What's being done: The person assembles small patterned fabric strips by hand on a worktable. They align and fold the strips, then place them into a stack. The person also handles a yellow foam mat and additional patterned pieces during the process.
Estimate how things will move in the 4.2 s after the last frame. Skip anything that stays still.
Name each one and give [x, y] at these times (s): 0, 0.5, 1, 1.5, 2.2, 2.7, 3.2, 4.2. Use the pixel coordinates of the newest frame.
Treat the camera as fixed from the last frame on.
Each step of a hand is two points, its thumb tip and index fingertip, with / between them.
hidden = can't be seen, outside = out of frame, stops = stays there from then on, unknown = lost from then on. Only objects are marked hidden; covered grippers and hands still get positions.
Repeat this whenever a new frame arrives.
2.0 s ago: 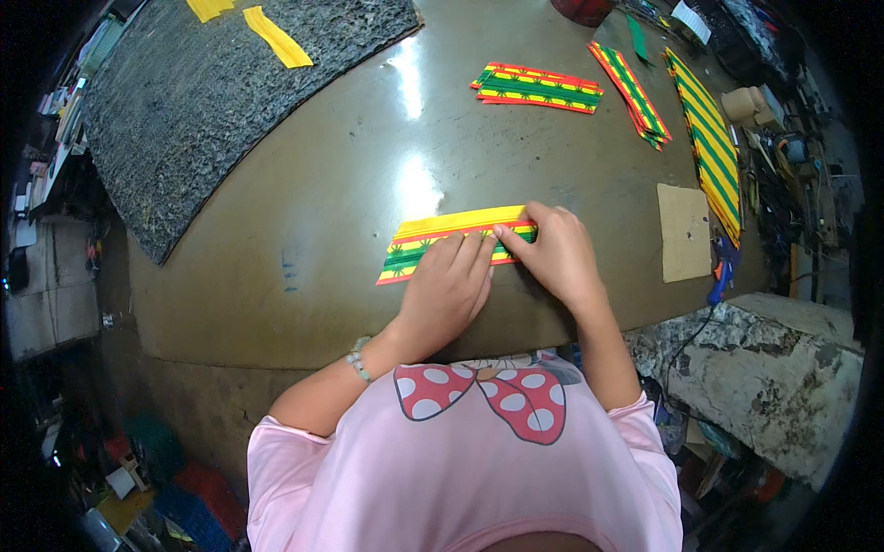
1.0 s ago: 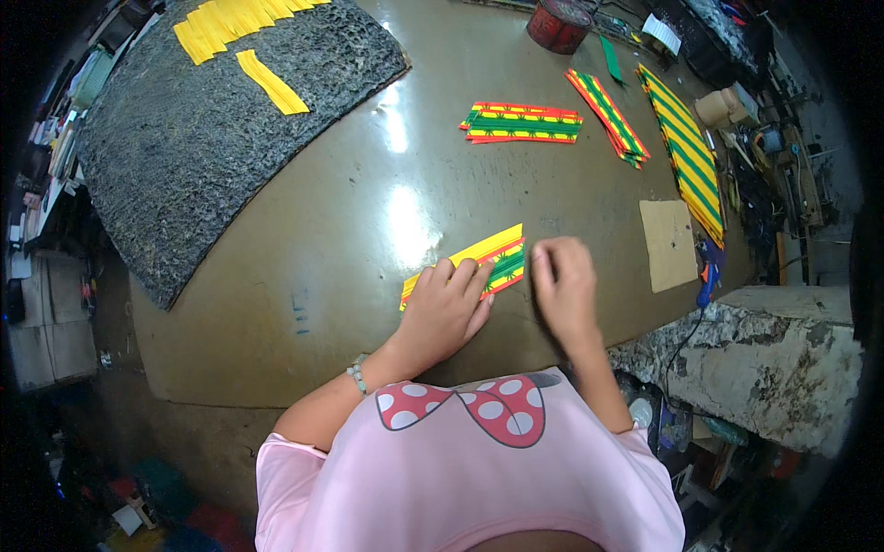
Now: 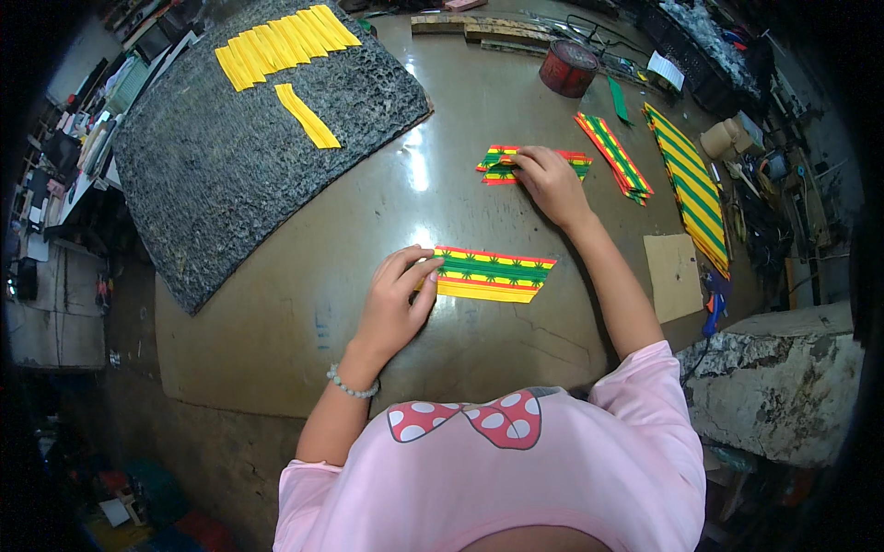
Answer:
green, yellow and red patterned fabric strip: [532, 164] [537, 170] [610, 247] [450, 308] [460, 311] stops
left hand: [433, 281]/[438, 264] [437, 282]/[441, 268] [422, 285]/[424, 266] [403, 289]/[404, 280] [412, 288]/[404, 285] [416, 288]/[407, 283] [418, 323]/[427, 293] [433, 325]/[425, 294]
right hand: [518, 173]/[518, 161] [536, 186]/[541, 175] [609, 226]/[605, 217] [426, 293]/[440, 294] [425, 292]/[445, 295] [467, 299]/[487, 303] [470, 300]/[488, 302] [482, 294]/[498, 298]

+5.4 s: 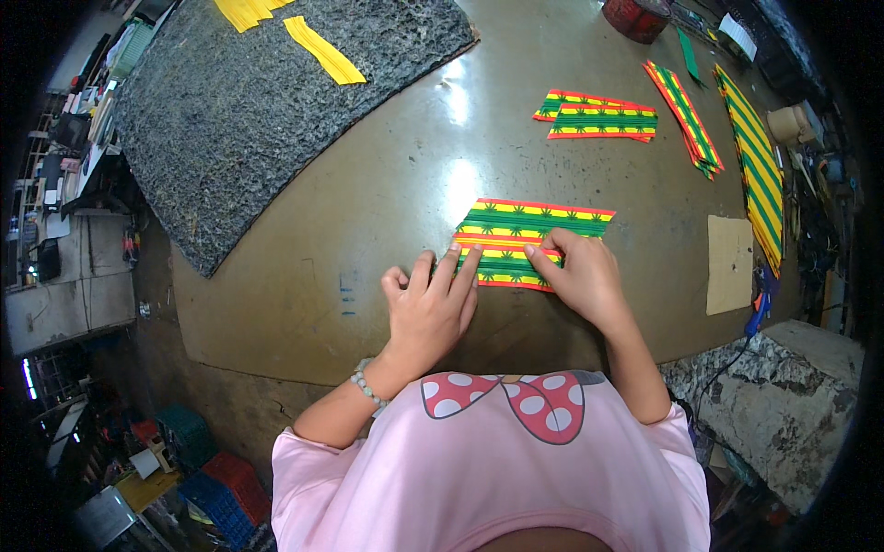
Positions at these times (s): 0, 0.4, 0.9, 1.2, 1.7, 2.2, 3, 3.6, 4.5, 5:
patterned fabric strip with yellow edging: [533, 224] [533, 224] [539, 224] [539, 225] [538, 221] [538, 222] [483, 256] [472, 265] [478, 252] [488, 273]
green, yellow and red patterned fabric strip: [504, 269] [514, 265] [519, 267] [520, 267] [512, 262] [512, 261] [522, 247] [520, 250] [523, 253] [532, 255]
plain yellow fabric strip: hidden hidden hidden hidden hidden hidden hidden hidden outside [456, 154]
left hand: [466, 284]/[474, 249] [500, 282]/[503, 252] [505, 285]/[511, 252] [505, 283]/[509, 251] [533, 287]/[547, 256] [533, 287]/[549, 253] [541, 295]/[531, 257] [350, 46]/[352, 38] outside [390, 140]/[383, 128]
right hand: [530, 249]/[549, 256] [525, 251]/[547, 255] [559, 256]/[572, 259] [558, 253]/[571, 257] [574, 255]/[588, 262] [579, 255]/[589, 262] [520, 207]/[494, 195] [467, 210]/[464, 188] [471, 230]/[460, 211] [458, 163]/[463, 91]

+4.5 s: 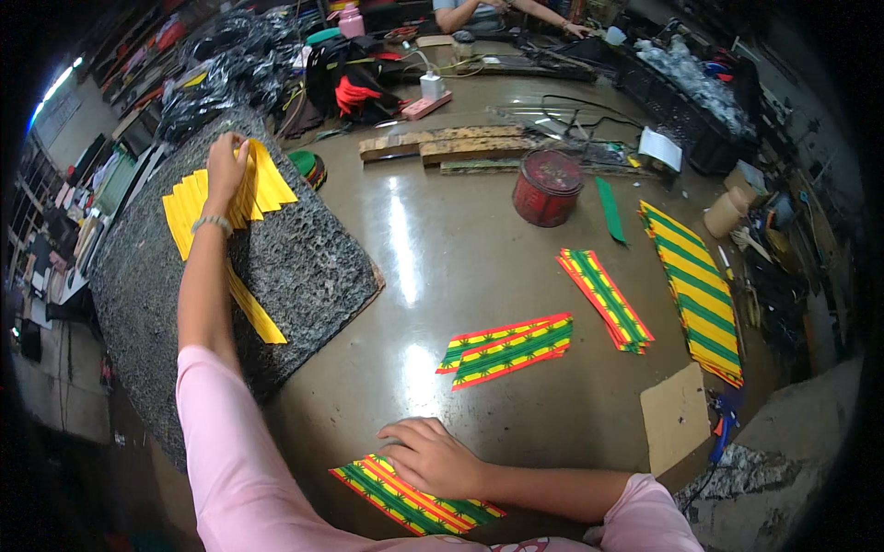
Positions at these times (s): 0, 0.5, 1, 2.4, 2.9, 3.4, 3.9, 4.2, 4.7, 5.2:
patterned fabric strip with yellow edging: [394, 498] [403, 515] stops
plain yellow fabric strip: [254, 177] [347, 455] [408, 482] [471, 513] [490, 512] [468, 464] [445, 502] [448, 497] [468, 511] [455, 454]
left hand: [248, 143]/[242, 140] [294, 446]/[286, 440] [325, 441]/[319, 432] [402, 520]/[403, 499] [431, 525]/[426, 513] [402, 440]/[397, 432] [381, 516]/[380, 510] [375, 504]/[379, 494] [392, 515]/[404, 512] [390, 469]/[386, 458]
right hand: [396, 467]/[385, 452] [349, 463]/[344, 402] [459, 508]/[444, 490] [534, 512]/[534, 498] [537, 507]/[535, 491] [519, 491]/[520, 472] [509, 489]/[503, 474] [522, 490]/[515, 473] [536, 506]/[538, 490] [512, 441]/[514, 421]

